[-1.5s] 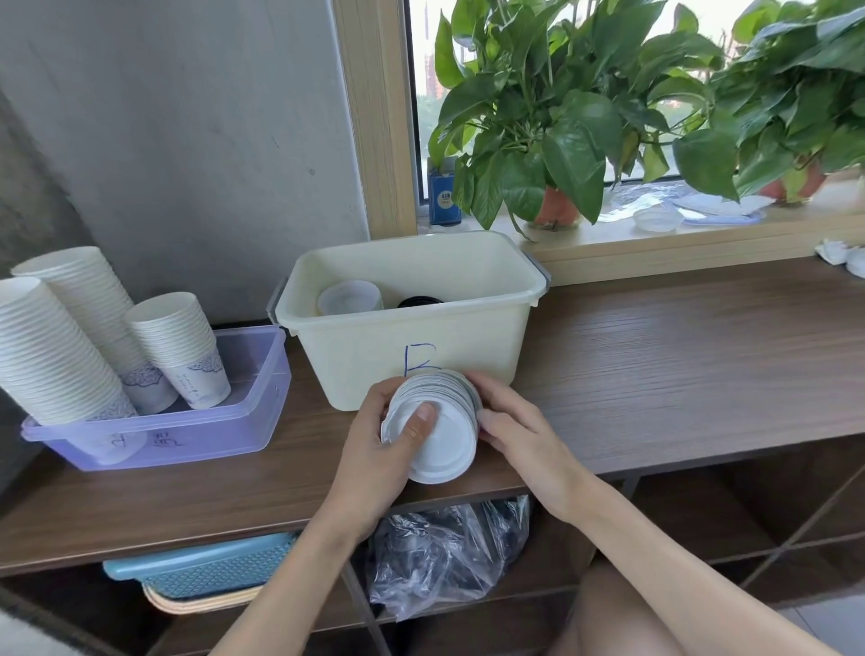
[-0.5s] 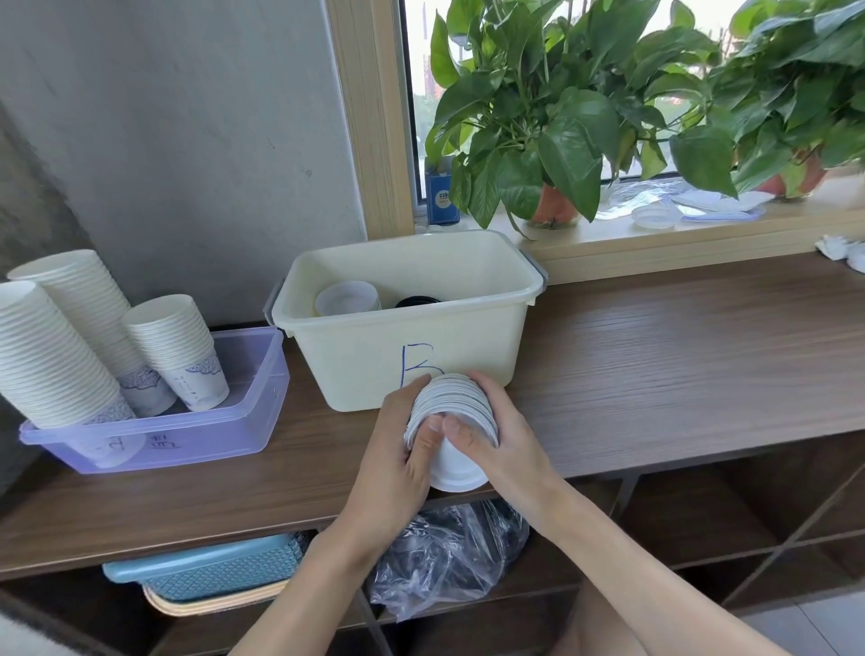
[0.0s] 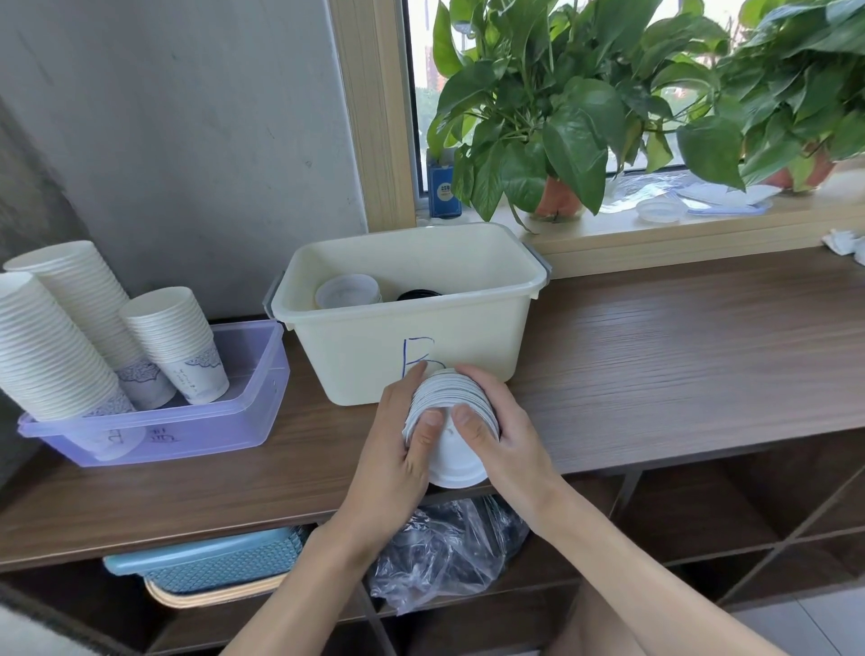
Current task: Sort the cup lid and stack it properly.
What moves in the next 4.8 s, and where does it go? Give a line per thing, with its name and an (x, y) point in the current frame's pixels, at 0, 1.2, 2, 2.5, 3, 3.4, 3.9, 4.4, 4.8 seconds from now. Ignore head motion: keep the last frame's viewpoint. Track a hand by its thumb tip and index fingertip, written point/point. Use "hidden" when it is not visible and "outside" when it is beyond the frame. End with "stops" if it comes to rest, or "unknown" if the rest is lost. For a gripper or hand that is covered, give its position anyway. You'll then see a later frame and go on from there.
stack of white cup lids: (450, 426) (452, 430) (445, 426) (437, 421) (435, 426) (435, 424) (437, 421) (437, 423) (438, 394)
left hand: (437, 405)/(432, 362) (445, 407)/(439, 373) (436, 403)/(421, 381) (431, 402)/(415, 370) (426, 398)/(411, 391) (438, 410)/(420, 372) (429, 395)/(425, 372) (432, 399)/(420, 387) (422, 381)/(431, 352)
right hand: (450, 406)/(449, 369) (453, 399)/(451, 374) (439, 400)/(437, 377) (433, 408)/(431, 371) (428, 422)/(436, 385) (426, 422)/(437, 377) (430, 417)/(433, 370) (428, 422)/(436, 383) (430, 385)/(426, 349)

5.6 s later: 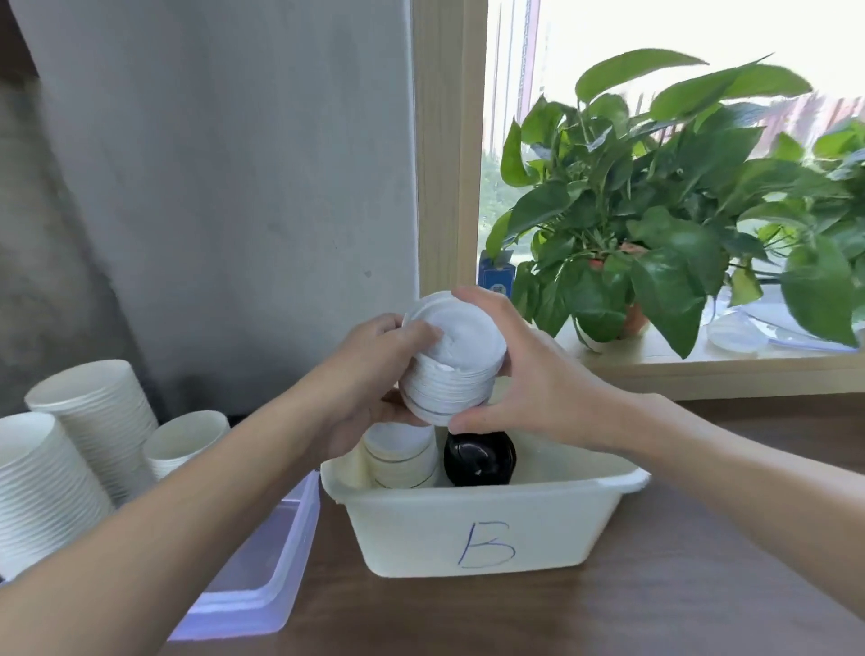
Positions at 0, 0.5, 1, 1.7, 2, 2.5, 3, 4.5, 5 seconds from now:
stack of white cup lids: (453, 357) (454, 399) (529, 439) (558, 464) (547, 469) (546, 463) (548, 462) (504, 409) (504, 409)
cream plastic bin marked B: (480, 492) (480, 492) (480, 492) (480, 492) (480, 492) (480, 492) (480, 492) (445, 448) (443, 426)
left hand: (439, 341)/(446, 340) (446, 373)/(454, 371) (526, 435)/(533, 404) (561, 468)/(571, 436) (554, 472)/(561, 448) (563, 489)/(571, 431) (557, 486)/(561, 431) (422, 474)/(390, 397) (429, 446)/(389, 378)
right hand: (443, 427)/(446, 290) (460, 456)/(444, 349) (581, 469)/(542, 341) (588, 472)/(569, 358) (583, 468)/(567, 358) (584, 462)/(572, 362) (596, 454)/(581, 372) (519, 457)/(553, 367) (513, 422)/(551, 357)

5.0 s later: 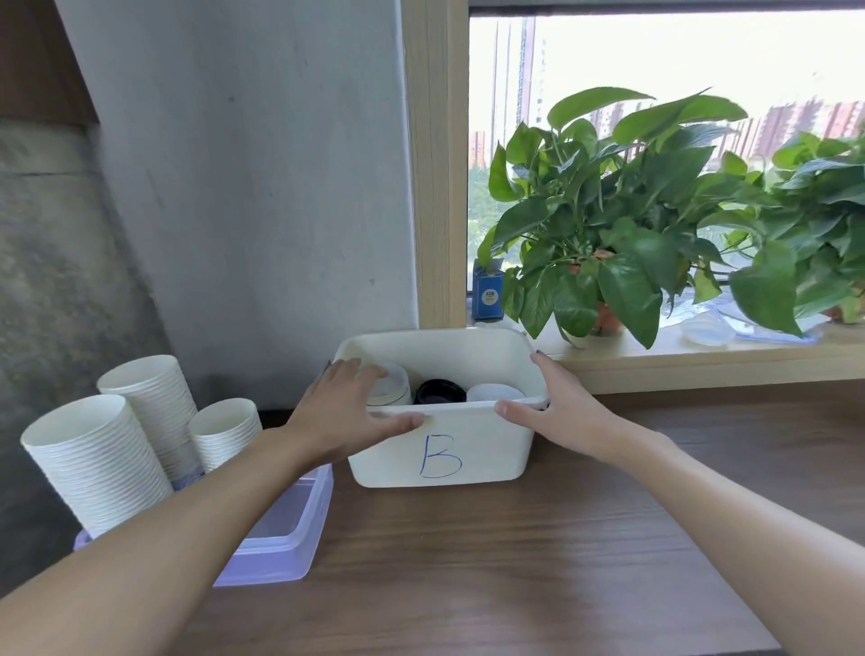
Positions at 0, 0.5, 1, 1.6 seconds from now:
purple plastic tray of paper cups: (236, 530) (236, 530) (237, 502) (257, 449)
left hand: (424, 418)/(391, 369) (259, 554)/(247, 513) (193, 566)/(177, 519) (217, 500)/(206, 450)
right hand: (496, 401)/(530, 348) (344, 533)/(351, 491) (278, 524)/(301, 506) (287, 453)/(314, 423)

